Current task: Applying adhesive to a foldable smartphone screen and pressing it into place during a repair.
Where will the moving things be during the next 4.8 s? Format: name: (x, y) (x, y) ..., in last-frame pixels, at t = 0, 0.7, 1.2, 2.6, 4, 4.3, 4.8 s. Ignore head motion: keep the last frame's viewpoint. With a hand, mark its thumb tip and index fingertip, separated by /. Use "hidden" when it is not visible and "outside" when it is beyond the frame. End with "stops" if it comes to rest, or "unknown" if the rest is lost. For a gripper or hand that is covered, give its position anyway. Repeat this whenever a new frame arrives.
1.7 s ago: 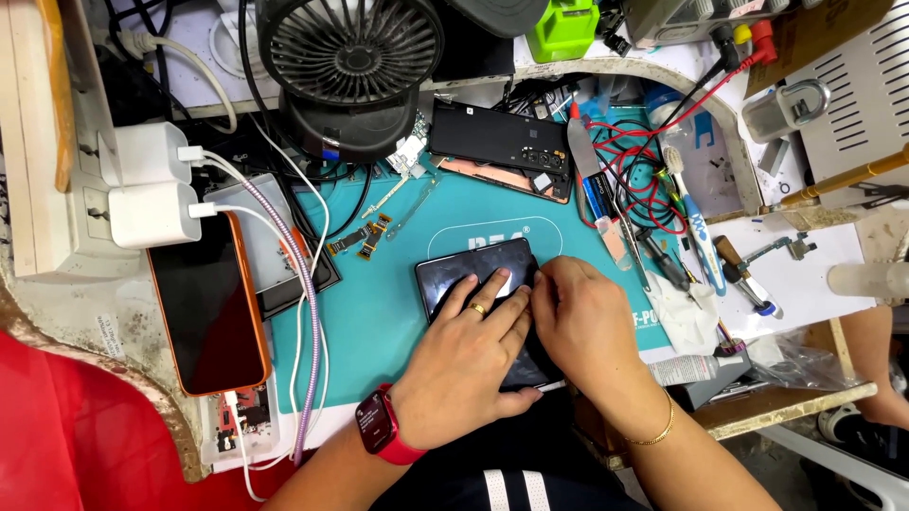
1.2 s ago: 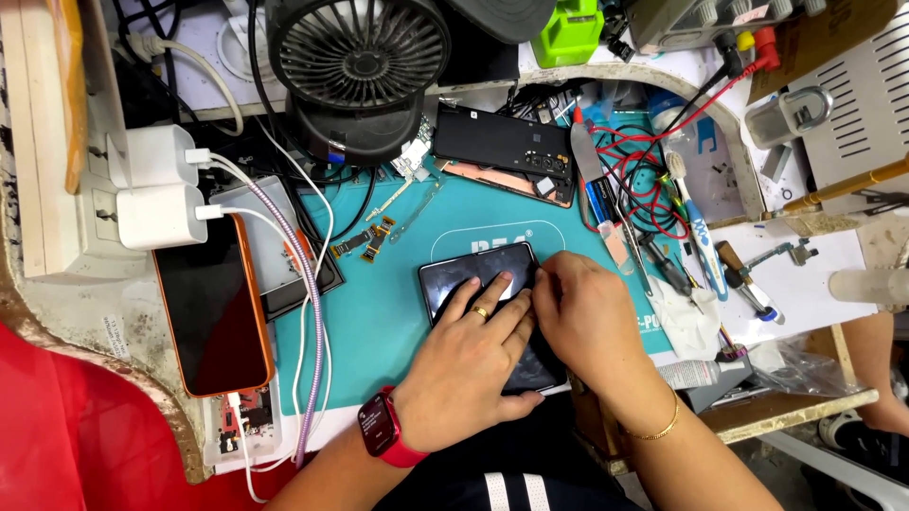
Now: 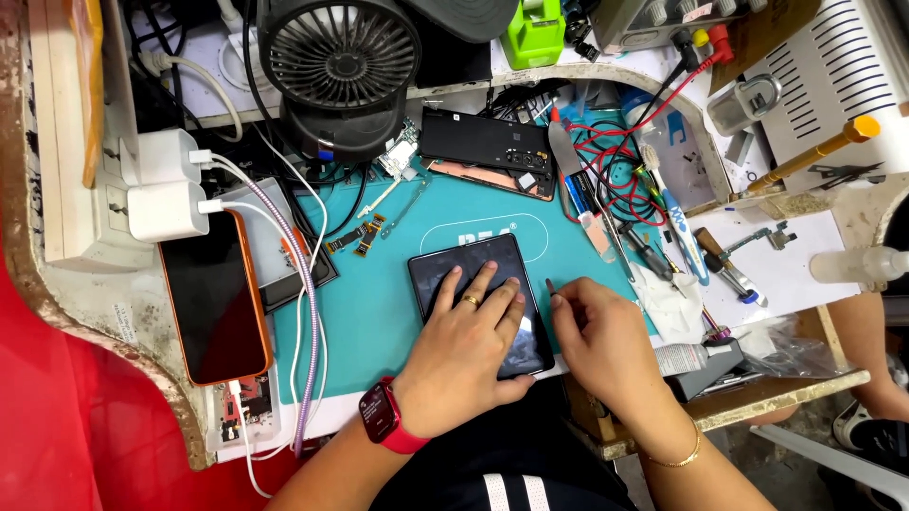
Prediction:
thin metal blade tool with dark handle: (552, 290) (536, 291) hidden hidden hidden (551, 371) (551, 371)
right hand: (558, 301)/(557, 311) (545, 303)/(544, 316) (547, 325)/(558, 340) (548, 313)/(552, 329) (556, 353)/(573, 370) (566, 373)/(581, 390) (566, 375)/(577, 391)

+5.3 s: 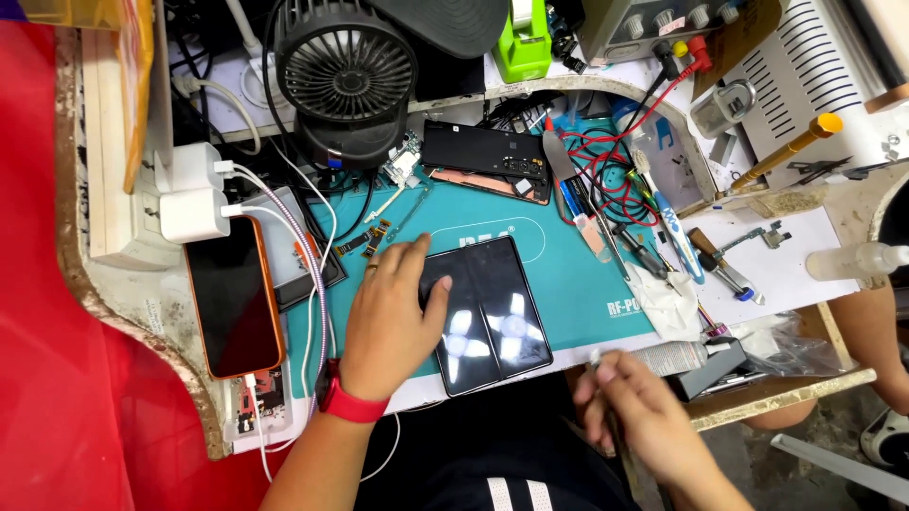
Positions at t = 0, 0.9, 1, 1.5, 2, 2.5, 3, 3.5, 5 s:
thin metal blade tool with dark handle: (611, 407) (591, 389) (588, 372) (581, 314) (549, 289) (538, 293) stops
left hand: (448, 281)/(432, 238) (397, 332)/(407, 328) (400, 338)/(406, 333) (413, 374)/(399, 340) (533, 374)/(515, 303) (532, 355)/(522, 289) (531, 355)/(515, 287) stops
right hand: (600, 372)/(592, 388) (592, 344)/(589, 357) (591, 324)/(588, 337) (580, 312)/(575, 323) (555, 300)/(553, 309) (546, 303)/(546, 318) stops

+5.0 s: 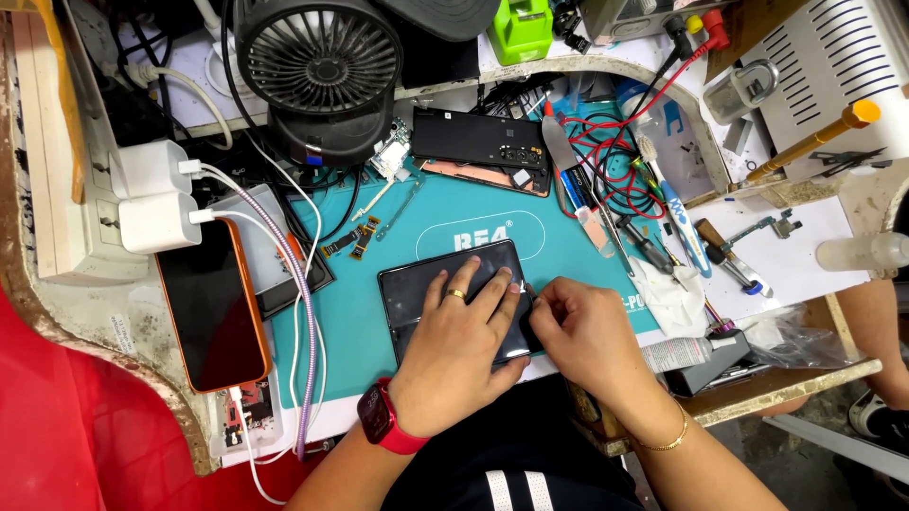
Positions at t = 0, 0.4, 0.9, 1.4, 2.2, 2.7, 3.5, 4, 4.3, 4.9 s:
thin metal blade tool with dark handle: (531, 292) hidden hidden hidden hidden hidden hidden (569, 278) (573, 268) (584, 269)
left hand: (527, 360)/(516, 286) (527, 361)/(516, 286) (527, 359)/(515, 286) (527, 361)/(514, 291) (527, 362)/(517, 285) (528, 363)/(514, 288) (527, 362)/(514, 285) (528, 365)/(515, 291) (481, 337)/(470, 288) (408, 268)/(408, 267)
right hand: (543, 309)/(546, 325) (539, 305)/(545, 322) (529, 290)/(540, 304) (525, 264)/(537, 282) (530, 288)/(545, 307) (537, 294)/(552, 314) (530, 290)/(542, 305) (573, 287)/(575, 299) (582, 276)/(581, 279) (582, 265)/(586, 252)

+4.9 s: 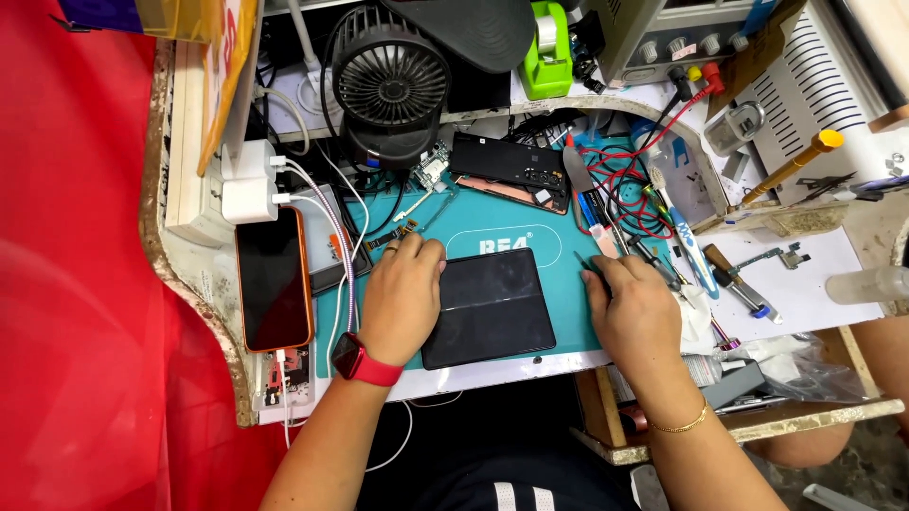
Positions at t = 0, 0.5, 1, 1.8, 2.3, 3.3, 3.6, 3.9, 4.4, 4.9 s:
black foldable smartphone: (483, 308) (483, 308) (483, 308) (483, 308) (483, 308) (509, 291) stops
thin metal blade tool with dark handle: (595, 274) (596, 273) hidden hidden (609, 291) (566, 407) (638, 371) (660, 350) (659, 345) (620, 326)
left hand: (439, 260)/(438, 261) (436, 254)/(432, 262) (439, 253)/(433, 261) (440, 255)/(434, 260) (415, 300)/(402, 279) (500, 244)/(492, 221) (564, 292)/(570, 286) (566, 284)/(562, 290) (557, 277)/(561, 290) (561, 276)/(564, 290)
right hand: (593, 269)/(598, 260) (583, 261)/(589, 239) (502, 251)/(504, 248) (527, 251)/(522, 242) (612, 301)/(622, 289) (567, 403)/(527, 366) (638, 375)/(619, 363) (655, 357)/(647, 341) (654, 351)/(647, 333) (637, 342)/(624, 315)

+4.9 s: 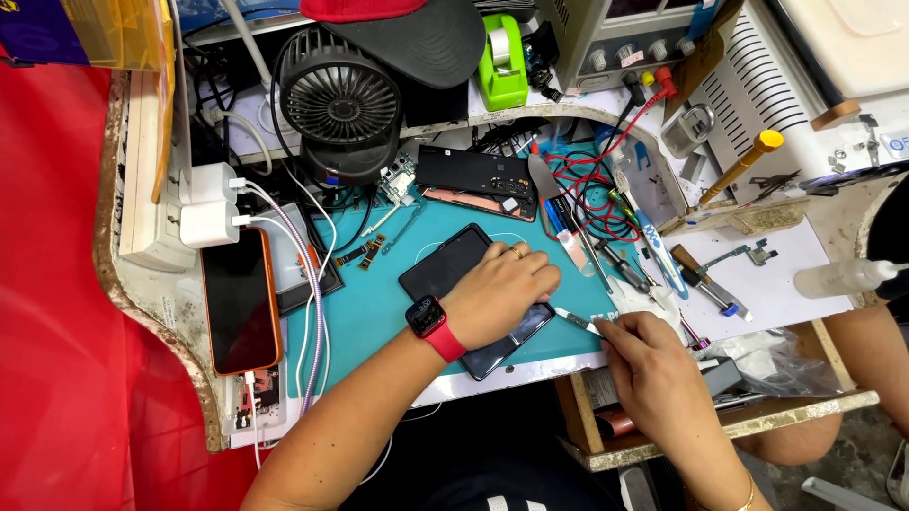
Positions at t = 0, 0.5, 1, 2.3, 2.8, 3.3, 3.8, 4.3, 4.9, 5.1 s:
thin metal blade tool with dark handle: (592, 329) (584, 332) (575, 334) (566, 339) (561, 346) (603, 325) (583, 399) (566, 369) (559, 303) (580, 311)
left hand: (533, 282)/(536, 296) (543, 296)/(540, 303) (538, 292)/(541, 305) (544, 295)/(541, 304) (541, 296)/(540, 304) (545, 304)/(555, 293) (423, 271)/(428, 248) (410, 351)/(394, 311) (439, 363)/(430, 333) (411, 346)/(404, 322)
right hand: (610, 345)/(596, 319) (603, 349)/(587, 321) (602, 352)/(578, 325) (594, 358)/(567, 331) (606, 364)/(565, 338) (627, 346)/(606, 319) (587, 388)/(573, 385) (571, 358)/(561, 354) (569, 307)/(573, 303) (611, 295)/(620, 283)

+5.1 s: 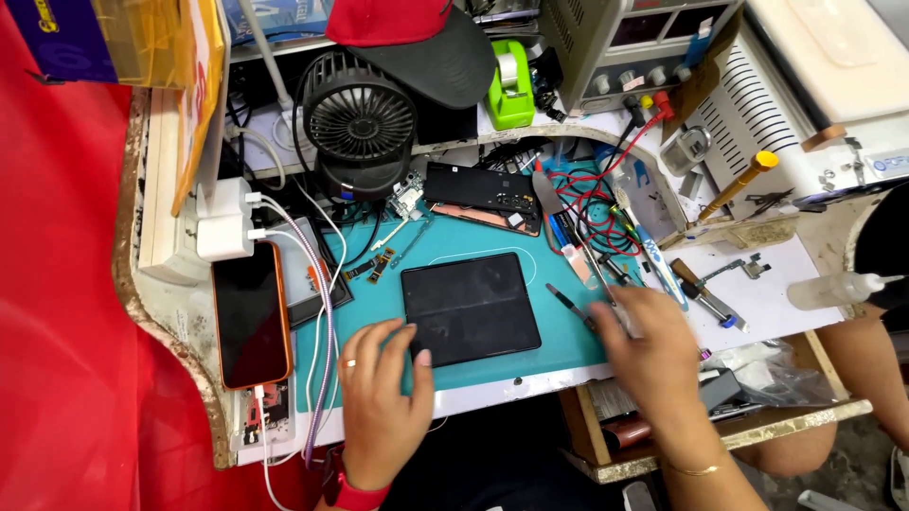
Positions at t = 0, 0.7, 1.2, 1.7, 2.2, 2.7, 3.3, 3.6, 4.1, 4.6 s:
translucent needle-tip squeeze bottle: (829, 291) (745, 297) (484, 345) (480, 346) (482, 354) (495, 345) (571, 325) (601, 325) (585, 405) (558, 385)
left hand: (422, 355)/(415, 331) (366, 361)/(368, 340) (362, 363)/(361, 340) (364, 365)/(360, 338) (364, 365)/(360, 338) (364, 365)/(361, 338) (366, 364)/(361, 339) stops
right hand: (614, 304)/(623, 292) (712, 317)/(750, 277) (476, 362)/(467, 325) (472, 362)/(464, 326) (475, 371)/(463, 336) (499, 359)/(475, 332) (585, 336)/(550, 320) (611, 338)/(576, 315) (579, 385)/(561, 373) (557, 361)/(540, 367)

